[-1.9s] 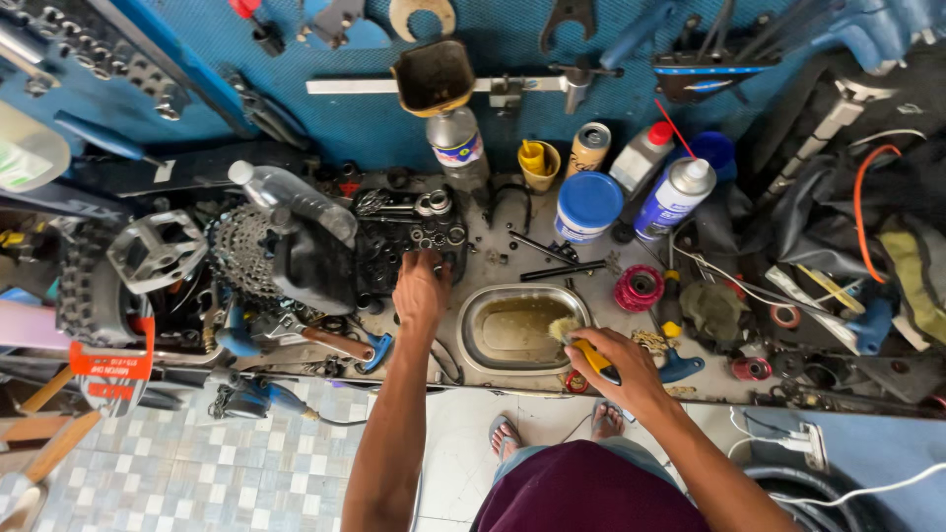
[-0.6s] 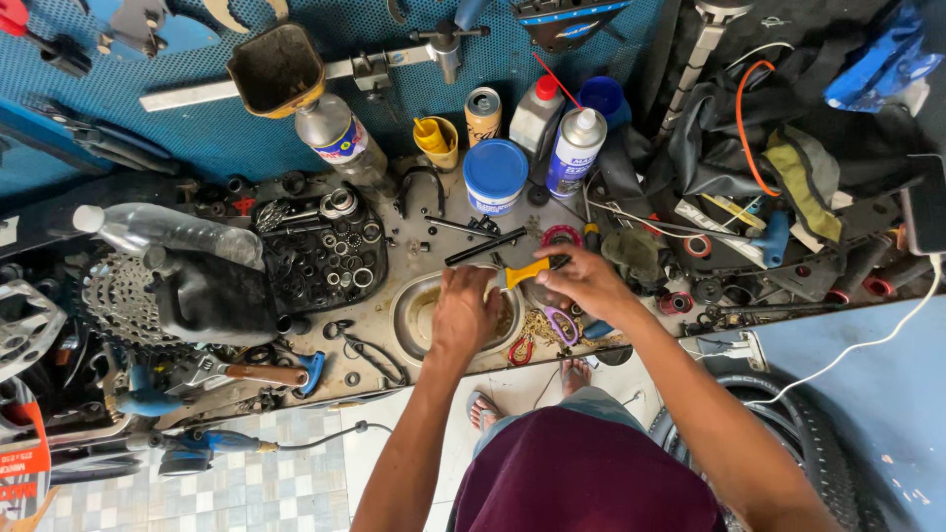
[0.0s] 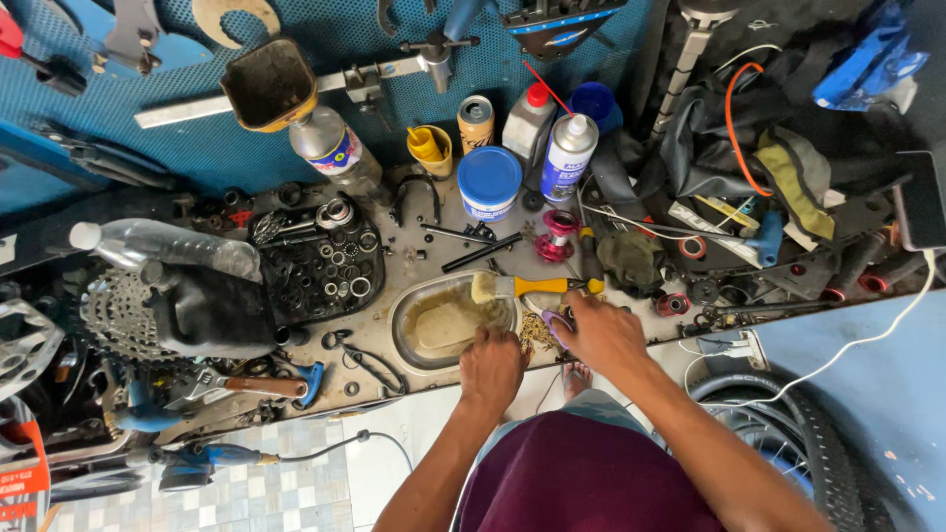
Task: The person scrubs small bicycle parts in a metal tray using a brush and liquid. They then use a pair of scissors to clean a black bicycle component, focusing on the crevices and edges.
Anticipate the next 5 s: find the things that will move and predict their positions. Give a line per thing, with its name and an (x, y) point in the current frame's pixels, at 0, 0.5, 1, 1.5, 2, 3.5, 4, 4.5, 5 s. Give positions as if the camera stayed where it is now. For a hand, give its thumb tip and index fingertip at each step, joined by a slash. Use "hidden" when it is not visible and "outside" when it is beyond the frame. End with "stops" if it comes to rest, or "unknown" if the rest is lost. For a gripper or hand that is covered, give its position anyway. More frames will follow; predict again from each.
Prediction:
purple-handled scissors: (550, 318) (626, 302) (615, 243) (631, 248) stops
blue T-handle hex wrench: (602, 324) (602, 324) (602, 324) (602, 324) (602, 324) (621, 302) (628, 302) (627, 305) (621, 310)
small red loop-shaped part: (521, 355) (521, 355) (521, 355) (521, 355) (521, 355) (551, 295) (568, 295) (557, 294) (552, 296)
left hand: (527, 355)/(510, 347) (513, 347)/(518, 331) (549, 331)/(551, 316) (549, 274)/(544, 258) (525, 334)/(518, 327) (545, 294)/(544, 283) (582, 291)/(577, 272) (564, 288)/(552, 286) (558, 289)/(552, 284)
right hand: (553, 324)/(574, 306) (659, 305)/(658, 296) (653, 253)/(663, 241) (666, 269)/(677, 252) (647, 277)/(654, 258) (631, 341)/(615, 316) (612, 331)/(610, 318) (630, 312)/(629, 301) (665, 288)/(668, 276)

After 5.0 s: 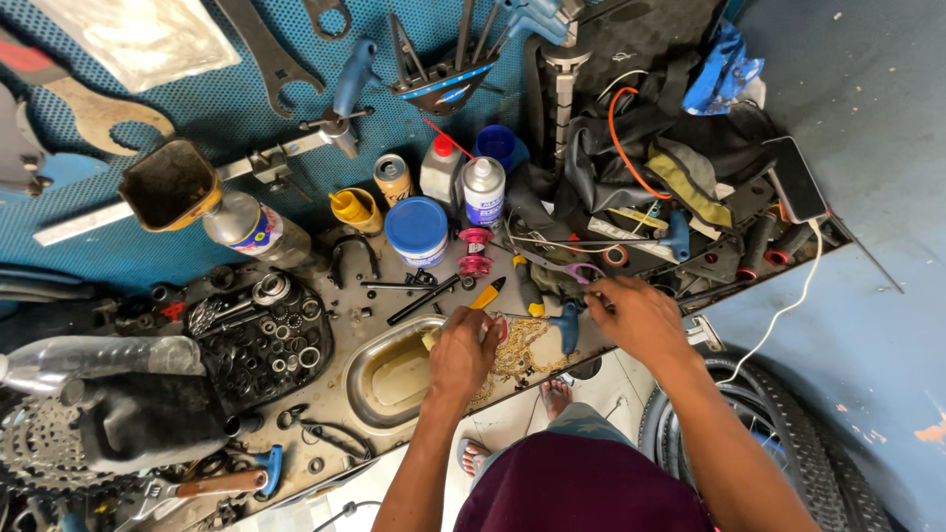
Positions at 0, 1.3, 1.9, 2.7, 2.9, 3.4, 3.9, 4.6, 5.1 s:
purple-handled scissors: (562, 267) (562, 267) (562, 267) (562, 267) (562, 267) (537, 266) (460, 315) (425, 331) (417, 336)
black U-shaped bicycle linkage: (352, 248) (352, 248) (352, 248) (355, 256) (353, 273) (353, 338) (383, 356) (404, 375) (404, 383)
left hand: (496, 326)/(490, 323) (415, 393)/(403, 383) (391, 327)/(386, 328) (366, 271)/(353, 269) (359, 291)/(357, 288) (354, 377)/(335, 372) (377, 383)/(362, 383) (388, 422)/(341, 400) (346, 396)/(357, 372)
right hand: (591, 302)/(592, 290) (484, 335)/(483, 323) (508, 333)/(508, 319) (573, 300)/(571, 286) (547, 284)/(544, 270) (545, 281)/(547, 266) (450, 371)/(436, 350) (410, 373)/(403, 365) (398, 353)/(380, 326)

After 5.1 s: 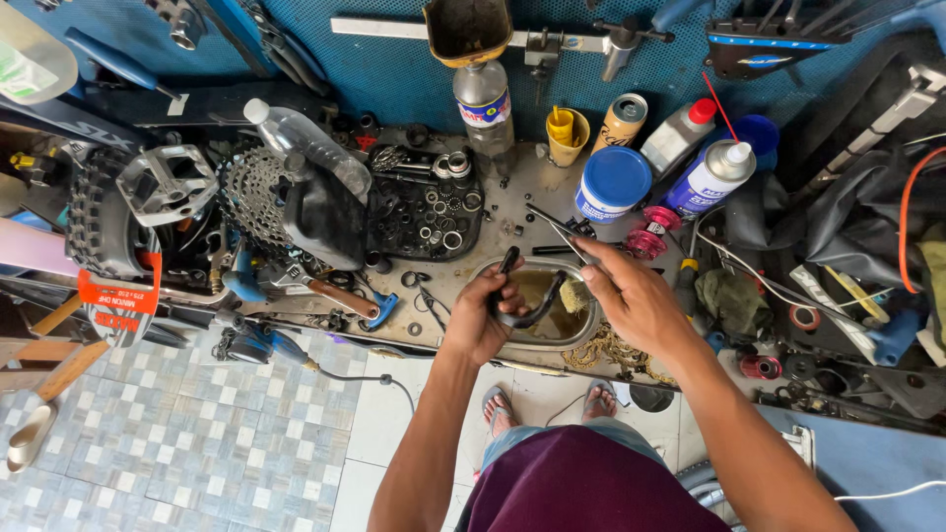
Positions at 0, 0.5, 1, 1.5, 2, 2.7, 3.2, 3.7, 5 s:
purple-handled scissors: (599, 267) (611, 275) (637, 304) (647, 321) (647, 324) (661, 333) (637, 340) (652, 340) (645, 337)
black U-shaped bicycle linkage: (523, 300) (524, 298) (526, 281) (539, 283) (545, 281) (533, 284) (540, 281) (545, 283) (534, 281)
left hand: (501, 278)/(518, 265) (499, 280)/(519, 264) (527, 288)/(533, 269) (547, 297)/(547, 271) (538, 296)/(546, 270) (538, 305)/(545, 270) (535, 296)/(547, 270) (541, 303)/(546, 268) (552, 301)/(549, 266)
right hand: (585, 271)/(578, 238) (600, 284)/(594, 253) (604, 297)/(601, 271) (587, 318)/(571, 289) (586, 321)/(571, 289) (593, 326)/(581, 305) (579, 335)/(565, 301) (587, 331)/(574, 303) (575, 311)/(577, 296)

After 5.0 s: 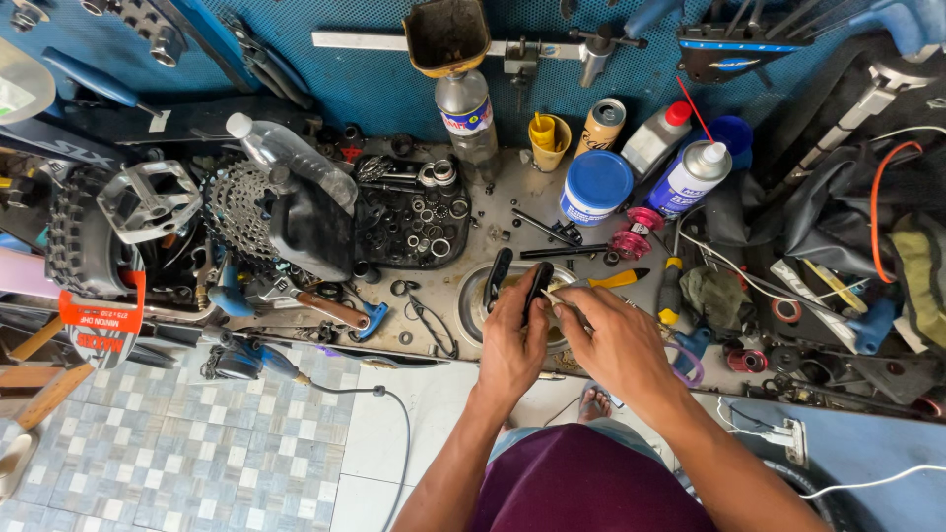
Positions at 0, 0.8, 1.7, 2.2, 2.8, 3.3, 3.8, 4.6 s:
purple-handled scissors: (628, 334) (627, 328) (685, 293) (667, 251) (664, 282) (666, 265) (679, 260) (694, 282)
black U-shaped bicycle linkage: (519, 284) (523, 286) (522, 285) (514, 284) (516, 291) (509, 282) (511, 260) (534, 286)
left hand: (538, 303)/(534, 268) (541, 303)/(540, 278) (548, 313)/(545, 283) (540, 315)/(539, 284) (539, 321)/(541, 290) (532, 315)/(535, 282) (536, 304)/(543, 264) (540, 300)/(543, 265)
right hand: (561, 312)/(562, 297) (553, 307)/(560, 302) (584, 305)/(587, 284) (588, 308)/(568, 292) (573, 319)/(567, 307) (576, 310)/(558, 294) (589, 313)/(568, 282) (584, 303)/(583, 279)

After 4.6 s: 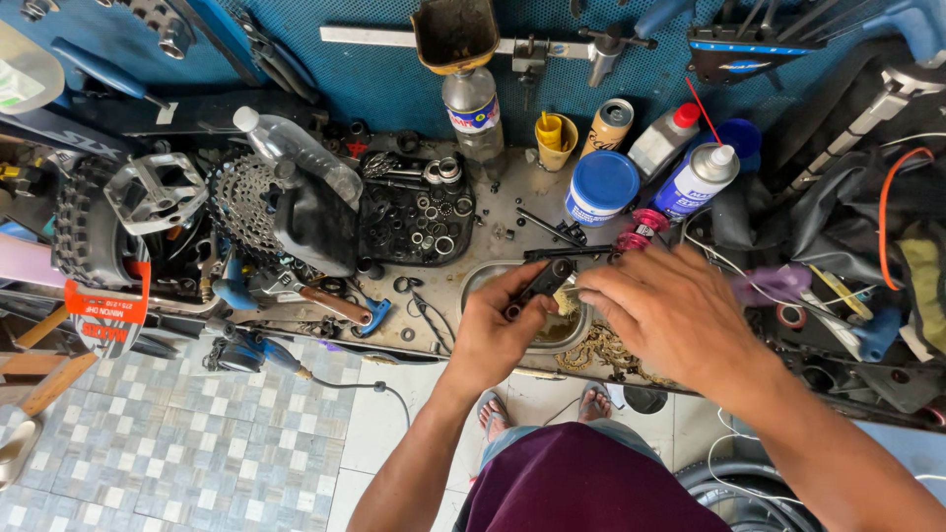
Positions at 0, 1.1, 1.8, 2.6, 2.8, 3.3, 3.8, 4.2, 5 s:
purple-handled scissors: (702, 285) (672, 222) (670, 223) (634, 316) (636, 316) (634, 318) (663, 260) (663, 257) (653, 247)
black U-shaped bicycle linkage: (540, 285) (530, 294) (528, 289) (517, 267) stops
left hand: (545, 299)/(548, 265) (556, 321)/(557, 285) (551, 312)/(548, 277) (539, 283)/(522, 243) (539, 282)/(520, 242) (535, 282)/(527, 243) (542, 296)/(541, 259) stops
right hand: (590, 303)/(589, 280) (579, 307)/(581, 292) (572, 297)/(579, 283) (560, 282)/(563, 271) (555, 281)/(561, 270) (555, 281)/(561, 272) (563, 289)/(569, 279) (556, 287)/(564, 275) (556, 287)/(563, 279)

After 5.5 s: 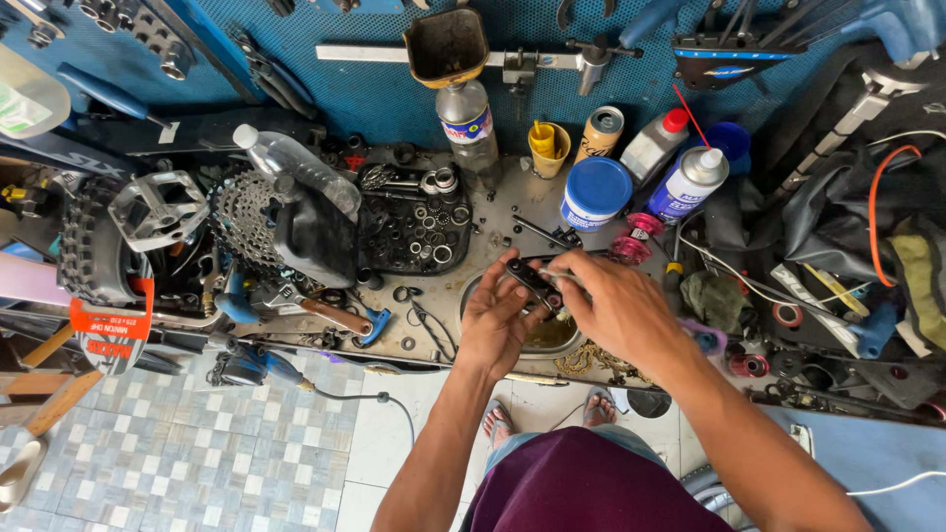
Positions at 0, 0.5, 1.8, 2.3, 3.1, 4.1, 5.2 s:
purple-handled scissors: (643, 310) (653, 309) (641, 306) (644, 256) (637, 256) (656, 269) (648, 302)
black U-shaped bicycle linkage: (534, 282) (531, 278) (527, 284) (525, 288) (514, 288) stops
left hand: (520, 291)/(515, 254) (532, 292)/(524, 252) (533, 300)/(516, 249) (535, 314)/(534, 264) (529, 316)/(534, 265) (516, 306)/(526, 258) (535, 307)/(529, 257)
right hand: (563, 281)/(560, 267) (558, 286)/(557, 276) (550, 292)/(546, 278) (550, 301)/(553, 289) (545, 304)/(555, 287) (549, 292)/(564, 279) (544, 299)/(559, 286)

